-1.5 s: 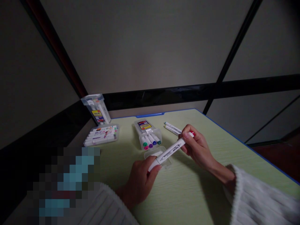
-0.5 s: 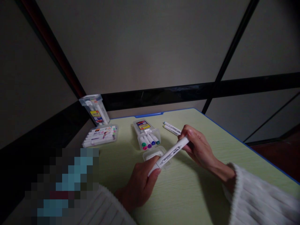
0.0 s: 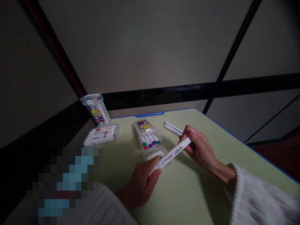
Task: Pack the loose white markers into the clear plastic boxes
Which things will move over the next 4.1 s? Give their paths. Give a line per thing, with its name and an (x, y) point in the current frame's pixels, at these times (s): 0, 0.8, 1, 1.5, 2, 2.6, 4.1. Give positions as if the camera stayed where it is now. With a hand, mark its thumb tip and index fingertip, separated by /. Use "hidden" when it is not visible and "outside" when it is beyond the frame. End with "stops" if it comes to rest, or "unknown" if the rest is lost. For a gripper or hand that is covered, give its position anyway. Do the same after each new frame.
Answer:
white marker with red ends: (172, 154) (171, 152) (173, 152) (175, 153) (175, 156) (179, 139) (160, 143)
left hand: (160, 170)/(165, 160) (160, 166)/(165, 167) (161, 166)/(165, 168) (160, 168)/(164, 171) (161, 171)/(168, 161) (156, 168)/(166, 159) (157, 172)/(171, 161)
right hand: (188, 129)/(185, 142) (196, 126)/(181, 139) (194, 126)/(181, 142) (197, 129)/(181, 146) (198, 129)/(189, 151) (208, 124)/(192, 139) (172, 147)/(161, 141)

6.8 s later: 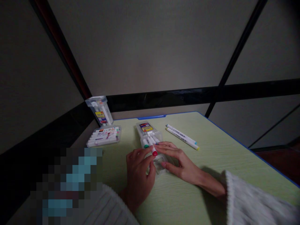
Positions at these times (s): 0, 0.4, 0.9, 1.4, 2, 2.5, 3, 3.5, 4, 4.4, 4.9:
white marker with red ends: (151, 146) (151, 145) (151, 144) (150, 142) stops
left hand: (150, 159)/(158, 157) (148, 157)/(156, 155) (148, 158)/(154, 159) (151, 161)/(158, 160) (150, 160)/(156, 157) (151, 160)/(157, 158) (150, 159)/(156, 155) (149, 159)/(155, 156) (150, 159)/(155, 157) (150, 159)/(155, 159) (153, 164)/(159, 165)

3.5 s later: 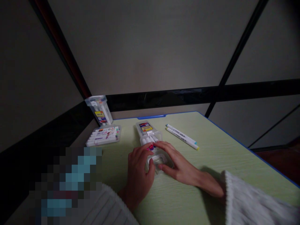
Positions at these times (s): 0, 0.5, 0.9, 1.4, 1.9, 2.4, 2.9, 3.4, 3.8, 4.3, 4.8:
white marker with yellow ends: (180, 137) (180, 137) (180, 137) (180, 137) (180, 137) (179, 138) (179, 136) (176, 129) (178, 128) (172, 149) (168, 162)
left hand: (149, 159)/(155, 156) (149, 159)/(155, 157) (149, 159)/(154, 159) (153, 164)/(159, 165) (155, 167)/(161, 169) (155, 168)/(162, 170) (156, 169)/(163, 171) (155, 170)/(164, 171) (155, 169)/(163, 167) (154, 163)/(150, 147) (164, 170)/(165, 162)
right hand: (160, 166)/(154, 145) (161, 165)/(155, 145) (165, 158)/(158, 148) (179, 139)/(178, 140) (185, 139)/(187, 140) (183, 141)/(185, 143) (180, 140)/(184, 143) (179, 134)/(181, 136) (180, 133)/(180, 133) (175, 141)/(173, 141) (177, 146)/(170, 147)

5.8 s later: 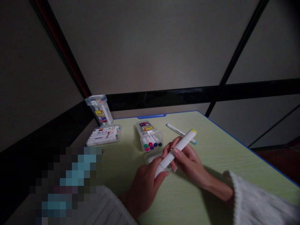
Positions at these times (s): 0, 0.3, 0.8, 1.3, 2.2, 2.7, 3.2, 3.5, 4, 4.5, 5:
white marker with yellow ends: (175, 152) (176, 152) (176, 153) (177, 153) (175, 152) (174, 154) (175, 154) (175, 154) (175, 155) (173, 152) (172, 160)
left hand: (166, 169)/(166, 159) (166, 170)/(168, 160) (168, 172)/(170, 165) (168, 172)/(170, 164) (165, 173)/(167, 167) (170, 174)/(167, 168) (170, 174)/(170, 165) (170, 173)/(169, 167) (166, 172)/(169, 166) (159, 167)/(161, 160) (166, 170)/(166, 161)
right hand: (174, 148)/(173, 150) (176, 144)/(176, 148) (175, 142)/(175, 147) (175, 141)/(177, 147) (171, 153)/(171, 152) (170, 150)/(171, 153) (170, 149)/(173, 152) (170, 148)/(172, 151) (171, 149)/(172, 152) (188, 130)/(180, 140) (176, 141)/(179, 152)

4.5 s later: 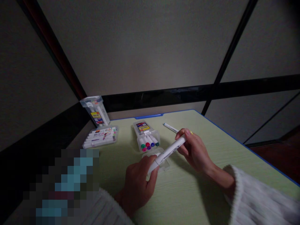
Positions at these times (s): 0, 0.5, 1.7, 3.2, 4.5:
white marker with yellow ends: (169, 152) (168, 160) (164, 157) (172, 159) (171, 166)
left hand: (156, 167)/(158, 160) (162, 170)/(163, 161) (156, 164)/(157, 159) (158, 169)/(160, 160) (158, 168)/(165, 159)
right hand: (183, 129)/(176, 140) (171, 141)/(175, 152) (170, 140)/(173, 150) (172, 170)/(160, 162) (191, 174)/(160, 167)

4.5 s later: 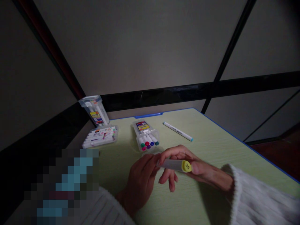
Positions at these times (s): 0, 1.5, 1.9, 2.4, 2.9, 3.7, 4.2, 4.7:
white marker with yellow ends: (171, 164) (163, 176) (160, 172) (160, 166) (159, 164) (159, 151) (157, 145) (155, 144)
left hand: (158, 167)/(165, 158) (158, 170)/(164, 154) (157, 168)/(162, 152) (154, 163)/(160, 149) (154, 162)/(159, 147) (154, 165)/(159, 147) (154, 165)/(160, 148) (155, 165)/(161, 149)
right hand: (191, 172)/(160, 166) (168, 182)/(159, 179) (169, 186)/(153, 173) (172, 200)/(156, 167) (165, 191)/(156, 168) (170, 167)/(156, 152) (169, 152)/(156, 145) (162, 151)/(153, 144)

